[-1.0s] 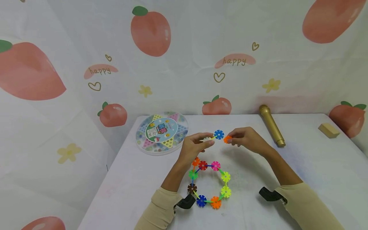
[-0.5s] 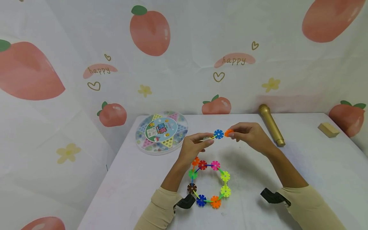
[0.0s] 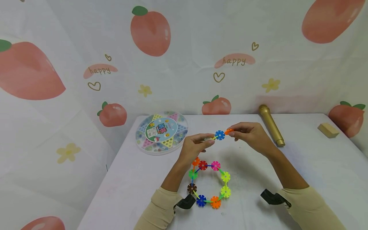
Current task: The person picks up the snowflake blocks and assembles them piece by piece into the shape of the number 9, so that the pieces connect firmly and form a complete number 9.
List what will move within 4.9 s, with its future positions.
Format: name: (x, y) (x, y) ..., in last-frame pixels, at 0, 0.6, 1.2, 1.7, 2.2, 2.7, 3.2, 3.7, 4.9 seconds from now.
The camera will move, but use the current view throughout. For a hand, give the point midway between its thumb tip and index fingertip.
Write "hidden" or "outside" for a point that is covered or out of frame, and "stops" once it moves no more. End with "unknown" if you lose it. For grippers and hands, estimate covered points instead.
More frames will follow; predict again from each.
right hand: (228, 133) (228, 135) (227, 136) (228, 136) (227, 137) (228, 137) (228, 138) (226, 140) (224, 156)

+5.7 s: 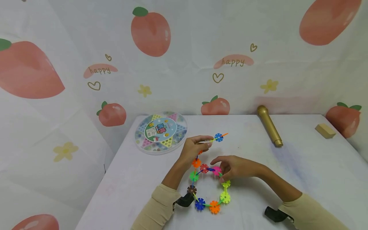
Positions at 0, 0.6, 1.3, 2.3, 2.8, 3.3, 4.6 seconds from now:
multicolored snowflake block assembly: (208, 174) (210, 172) (215, 168) (221, 162) (222, 151) (221, 136) (221, 135)
orange snowflake block: (225, 135) (222, 135) (220, 134) (221, 136) (223, 145) (226, 156) (236, 170)
left hand: (211, 141) (207, 140) (202, 142) (204, 151) (207, 147) (208, 143) (213, 146)
right hand: (213, 174) (216, 166) (221, 159) (229, 153) (231, 143) (238, 131) (233, 136)

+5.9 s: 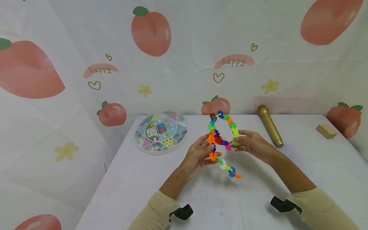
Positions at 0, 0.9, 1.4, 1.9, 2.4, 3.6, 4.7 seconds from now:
multicolored snowflake block assembly: (223, 141) (222, 140) (223, 144) (225, 144) (227, 141) (228, 140) (231, 150)
orange snowflake block: (238, 176) (229, 174) (224, 176) (224, 176) (219, 174) (215, 173) (216, 180)
left hand: (211, 140) (215, 139) (220, 141) (223, 141) (221, 141) (209, 140) (211, 144)
right hand: (235, 135) (232, 127) (224, 127) (224, 127) (229, 123) (236, 125) (242, 140)

